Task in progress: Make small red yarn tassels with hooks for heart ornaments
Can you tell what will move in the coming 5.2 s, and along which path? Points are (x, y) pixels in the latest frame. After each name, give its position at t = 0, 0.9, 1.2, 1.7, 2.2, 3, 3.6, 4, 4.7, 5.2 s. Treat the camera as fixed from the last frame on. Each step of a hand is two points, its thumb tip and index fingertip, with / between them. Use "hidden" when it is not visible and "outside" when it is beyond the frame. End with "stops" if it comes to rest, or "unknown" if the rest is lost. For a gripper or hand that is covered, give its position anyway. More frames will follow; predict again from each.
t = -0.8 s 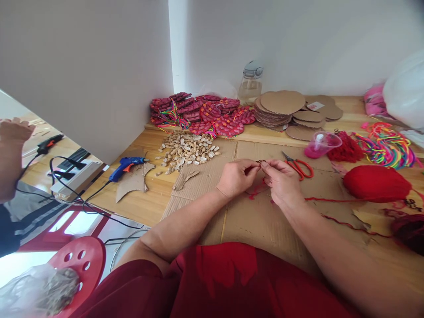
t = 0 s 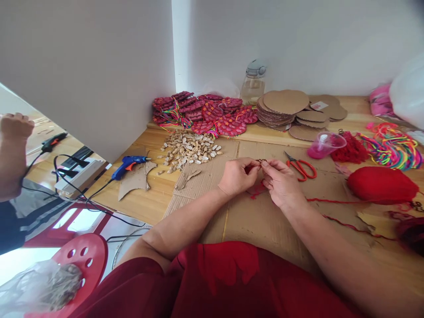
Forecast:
small red yarn tassel with dark tie: (257, 165) (261, 171) (261, 170) (256, 161) (256, 163) (259, 166) (255, 168) (256, 165) (253, 173) (254, 174)
left hand: (257, 168)/(261, 168) (258, 172)/(262, 175) (259, 166)/(264, 167) (257, 160)/(257, 161) (257, 162)/(257, 161) (261, 168)/(261, 169) (263, 169)/(260, 171) (261, 166)/(259, 169) (265, 164)/(262, 169) (264, 169)/(261, 170)
right hand: (261, 163)/(265, 165) (263, 167)/(264, 170) (263, 171)/(265, 169) (261, 167)/(266, 166) (259, 163)/(260, 165) (262, 161)/(266, 164) (261, 163)/(262, 164) (259, 161)/(262, 166) (264, 162)/(267, 164) (263, 163)/(264, 166)

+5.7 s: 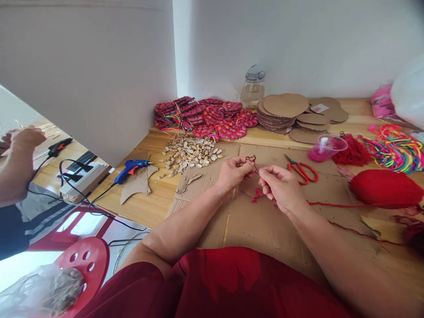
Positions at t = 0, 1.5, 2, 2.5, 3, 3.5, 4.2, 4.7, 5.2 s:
red-handled scissors: (301, 170) (295, 169) (296, 162) (279, 174) (280, 171) (272, 185) (274, 185) (282, 172) (279, 168)
small red yarn tassel with dark tie: (249, 165) (250, 167) (248, 166) (249, 165) (248, 161) (245, 158) (249, 161) (256, 169) (261, 172)
left hand: (256, 162)/(253, 166) (254, 157)/(254, 161) (251, 155)/(250, 159) (253, 154)/(252, 160) (251, 152)/(249, 157) (248, 151)/(245, 154) (253, 153)/(249, 159) (263, 163)/(257, 166) (266, 167)/(262, 169)
right hand: (258, 169)/(261, 174) (292, 166)/(295, 169) (297, 166)/(299, 167) (265, 175)/(268, 177) (269, 175)/(273, 177) (265, 174)/(262, 196) (266, 172)/(269, 193) (279, 175)/(280, 176) (266, 177)/(263, 178)

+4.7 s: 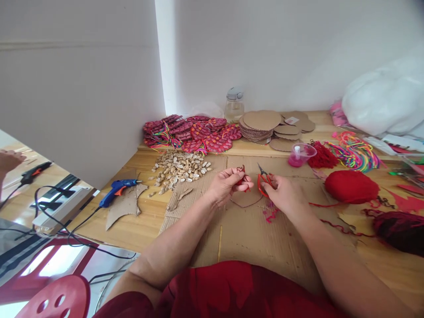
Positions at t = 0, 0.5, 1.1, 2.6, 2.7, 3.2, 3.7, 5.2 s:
red-handled scissors: (266, 179) (257, 176) stops
left hand: (246, 173)/(242, 176) (249, 176)/(246, 178) (249, 176)/(246, 177) (251, 178)/(247, 178) (252, 179)/(248, 178) (251, 178)/(248, 178) (253, 179)/(249, 179) (253, 180)/(250, 181)
right hand: (264, 183)/(265, 183) (251, 186)/(249, 187) (252, 185)/(256, 186) (251, 183)/(255, 183) (250, 183)/(256, 183) (253, 182)/(255, 185) stops

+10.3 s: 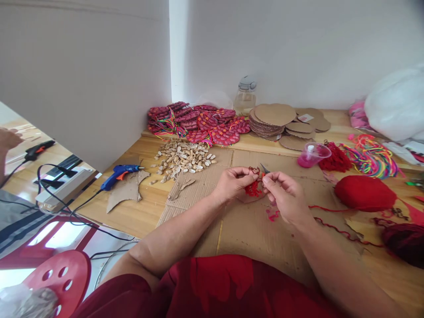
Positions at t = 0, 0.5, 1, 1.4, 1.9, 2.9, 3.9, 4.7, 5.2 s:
small red yarn tassel with dark tie: (254, 187) (253, 192) (253, 192) (253, 193) (254, 195) (257, 200) (257, 202) (253, 189) (250, 188)
left hand: (260, 175)/(255, 177) (265, 181)/(260, 184) (266, 182)/(260, 185) (264, 181)/(259, 184) (265, 184)/(261, 184) (268, 188)/(265, 190) (271, 195)/(266, 194) (261, 177)/(258, 177) (260, 176)/(255, 177)
right hand: (263, 177)/(264, 182) (263, 178)/(263, 178) (277, 172)/(279, 173) (265, 179)/(266, 175) (264, 178)/(266, 181) (282, 168)/(288, 170) (284, 165)/(288, 169) (257, 182)/(260, 187) (259, 183)/(260, 186)

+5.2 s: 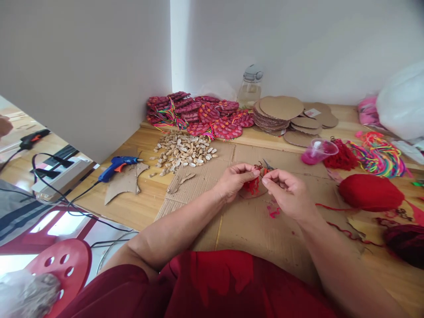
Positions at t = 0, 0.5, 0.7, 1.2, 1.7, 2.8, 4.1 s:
small red yarn tassel with dark tie: (252, 184) (252, 186) (254, 186) (254, 191) (254, 193) (256, 190) (255, 178)
left hand: (264, 172)/(258, 174) (263, 174)/(257, 175) (265, 175)/(259, 175) (271, 181)/(263, 181) (271, 185)/(265, 183) (270, 183)/(269, 179) (268, 182)/(270, 173)
right hand: (262, 179)/(263, 183) (257, 181)/(259, 185) (272, 170)/(268, 170) (281, 167)/(278, 168) (289, 166)/(289, 169) (293, 159)/(283, 161) (275, 170)/(267, 170)

